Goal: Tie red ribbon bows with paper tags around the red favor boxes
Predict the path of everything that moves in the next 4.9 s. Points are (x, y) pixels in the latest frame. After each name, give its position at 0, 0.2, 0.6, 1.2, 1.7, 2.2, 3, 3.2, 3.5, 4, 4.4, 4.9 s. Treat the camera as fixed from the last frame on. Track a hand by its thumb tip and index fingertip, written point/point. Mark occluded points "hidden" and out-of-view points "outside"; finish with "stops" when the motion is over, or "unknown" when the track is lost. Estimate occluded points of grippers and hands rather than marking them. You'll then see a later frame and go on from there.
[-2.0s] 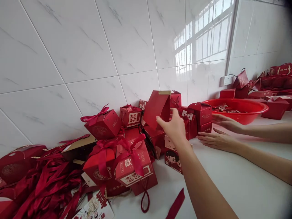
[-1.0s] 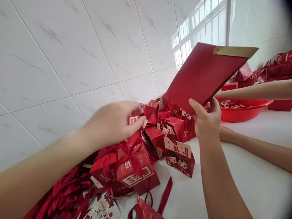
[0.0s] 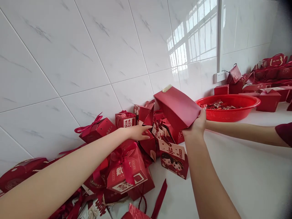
plain red box with gold flap: (177, 108) (182, 106) (180, 105) (167, 113) (158, 129) (157, 130) (159, 127) (160, 130) stops
red cartoon couple favor box: (137, 111) (137, 111) (137, 111) (137, 111) (137, 111) (137, 111) (136, 103) (133, 93) (172, 93) (187, 98) stops
red favor box with ribbon handle: (146, 114) (146, 114) (146, 114) (146, 114) (146, 114) (146, 114) (146, 114) (146, 114) (146, 114) (148, 110) (141, 119) (138, 118)
left hand: (150, 138)/(152, 127) (155, 133)/(159, 124) (150, 131)/(155, 128) (149, 132)/(154, 130) (149, 132)/(152, 133) (148, 134)/(151, 132) (133, 103)/(133, 99) (130, 92)/(129, 87) (168, 88)/(166, 84) (149, 117)/(154, 110) (142, 118)/(142, 113) (137, 116)/(134, 111)
right hand: (205, 107)/(192, 105) (198, 109)/(195, 108) (200, 102)/(192, 102) (167, 112)/(173, 103) (159, 123)/(161, 127) (162, 135)/(159, 138) (160, 135)/(159, 136) (157, 125)/(160, 117) (165, 111)/(180, 97) (183, 104)/(188, 100) stops

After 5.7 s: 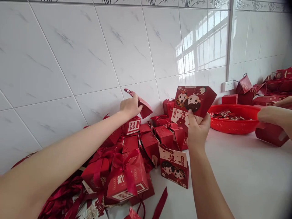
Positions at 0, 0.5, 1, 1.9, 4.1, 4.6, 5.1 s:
red cartoon couple favor box: (193, 105) (196, 105) (182, 102) (171, 110) (202, 103) (219, 105) (209, 102)
red favor box with ribbon handle: (142, 106) (152, 108) (156, 103) (152, 113) (157, 123) (154, 124) (154, 124)
small red double-happiness box: (132, 126) (132, 126) (132, 126) (132, 126) (132, 126) (132, 124) (130, 100)
left hand: (142, 106)/(138, 100) (144, 103)/(144, 105) (150, 99)/(154, 107) (147, 104)/(156, 118) (158, 120)/(156, 121) (137, 123)/(133, 117) (130, 93)/(123, 96)
right hand: (192, 111)/(198, 106) (195, 110)/(200, 108) (183, 109)/(172, 108) (172, 114)/(168, 115) (207, 109)/(199, 108) (215, 111)/(209, 107) (203, 111)/(202, 110)

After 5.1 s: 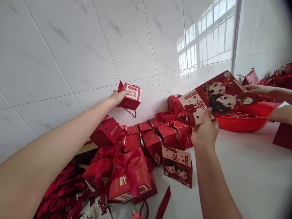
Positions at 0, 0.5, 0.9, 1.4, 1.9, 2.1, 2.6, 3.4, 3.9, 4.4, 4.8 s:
red cartoon couple favor box: (217, 99) (224, 96) (226, 91) (230, 90) (224, 93) (217, 93) (205, 94) (204, 96) (199, 97) (199, 96) (202, 96)
small red double-happiness box: (130, 97) (138, 104) (139, 112) (145, 114) (154, 116) stops
dark red box with ribbon bow: (107, 133) (107, 133) (107, 133) (107, 133) (107, 133) (107, 133) (106, 130) (139, 122) stops
red lettered box with large bow: (130, 177) (130, 177) (130, 177) (130, 177) (130, 177) (130, 177) (130, 177) (130, 177) (130, 177) (130, 177) (106, 120)
left hand: (130, 91)/(124, 93) (136, 96)/(135, 99) (143, 110)/(134, 95) (149, 111)/(145, 103) (154, 114)/(149, 97) (131, 115)/(131, 101) (115, 122)/(112, 113) (137, 121)/(136, 108) (112, 136)/(113, 128) (123, 206)/(128, 148) (105, 119)/(108, 113)
right hand: (210, 108)/(208, 108) (202, 106)/(212, 105) (200, 109)/(218, 104) (208, 107)/(221, 103) (205, 109)/(217, 104) (200, 111)/(211, 105) (192, 114)/(205, 106) (190, 114)/(204, 106) (188, 116)/(202, 107) stops

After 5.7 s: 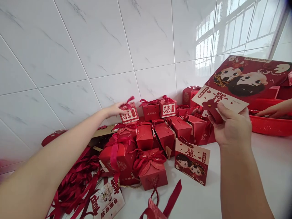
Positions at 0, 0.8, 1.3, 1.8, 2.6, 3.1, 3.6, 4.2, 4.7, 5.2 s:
red cartoon couple favor box: (240, 83) (233, 85) (229, 84) (232, 84) (233, 83) (232, 84) (234, 82) (229, 83) (257, 56) (265, 92)
small red double-happiness box: (167, 108) (167, 108) (167, 108) (168, 108) (161, 107) stops
dark red box with ribbon bow: (151, 111) (151, 111) (145, 109) (143, 112) stops
left hand: (129, 113)/(129, 105) (156, 114)/(152, 103) (148, 114)/(143, 110) (170, 106)/(168, 97) (157, 105)/(157, 104) (156, 104)/(152, 99) (123, 163)/(123, 137) (125, 161)/(123, 136) (122, 159)/(124, 135) (124, 156)/(124, 134)
right hand: (216, 105)/(232, 98) (212, 104)/(227, 95) (211, 103)/(224, 97) (213, 102)/(227, 96) (212, 103)/(228, 95) (212, 104)/(227, 96) (212, 106)/(230, 96) (227, 99)/(237, 97) (250, 96)/(266, 91) outside

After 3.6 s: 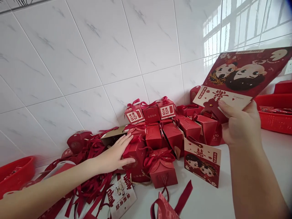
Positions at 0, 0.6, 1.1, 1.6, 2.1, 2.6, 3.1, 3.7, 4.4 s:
red cartoon couple favor box: (240, 78) (234, 79) (259, 52) (273, 86) outside (275, 65) (224, 89) (228, 91) (225, 109)
left hand: (134, 159)/(134, 136) (136, 157)/(134, 135) (133, 156)/(134, 134) (135, 153)/(135, 133) (184, 118)/(167, 74) (271, 75)/(287, 26) (214, 88)/(234, 73) (217, 85)/(239, 77) (217, 105)/(235, 104)
right hand: (217, 103)/(237, 92) (233, 96)/(244, 93) (255, 90)/(274, 85) outside unknown

